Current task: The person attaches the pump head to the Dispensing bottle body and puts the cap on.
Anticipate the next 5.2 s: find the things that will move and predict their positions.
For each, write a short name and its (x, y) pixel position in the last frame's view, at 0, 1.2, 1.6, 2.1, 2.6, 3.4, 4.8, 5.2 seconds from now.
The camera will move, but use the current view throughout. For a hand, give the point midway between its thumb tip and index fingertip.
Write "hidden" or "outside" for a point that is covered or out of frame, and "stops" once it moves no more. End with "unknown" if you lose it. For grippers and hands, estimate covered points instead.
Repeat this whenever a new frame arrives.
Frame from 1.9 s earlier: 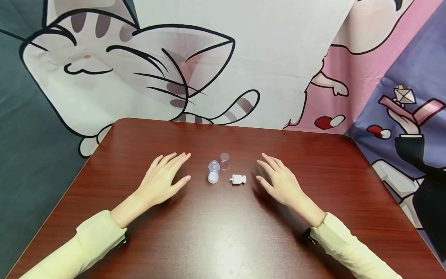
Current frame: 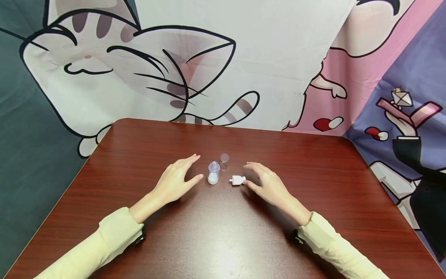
left hand: (200, 167) (208, 169) (210, 169) (212, 170) stops
right hand: (244, 175) (240, 178) (239, 178) (237, 179) stops

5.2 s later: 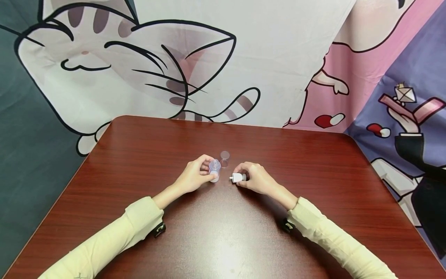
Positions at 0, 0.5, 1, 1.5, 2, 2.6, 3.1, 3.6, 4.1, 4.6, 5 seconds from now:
white pump head: (238, 177) (238, 177) (237, 176) (235, 175) (235, 174) (234, 172) (234, 171) (233, 168) (230, 165) (228, 164) (227, 161)
right hand: (235, 180) (235, 179) (234, 179) (233, 178) (232, 176) (231, 174) (231, 172) (231, 170) (228, 167) (226, 165) (223, 162)

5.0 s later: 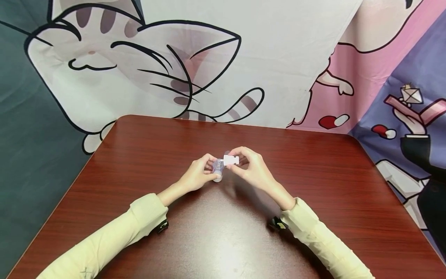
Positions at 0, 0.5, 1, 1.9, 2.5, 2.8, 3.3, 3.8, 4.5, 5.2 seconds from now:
white pump head: (231, 160) (230, 159) (228, 159) (225, 159) (224, 158) (223, 158) (222, 158) stops
right hand: (227, 162) (227, 160) (225, 161) (222, 160) (224, 160) (224, 158) (221, 158) (220, 158) stops

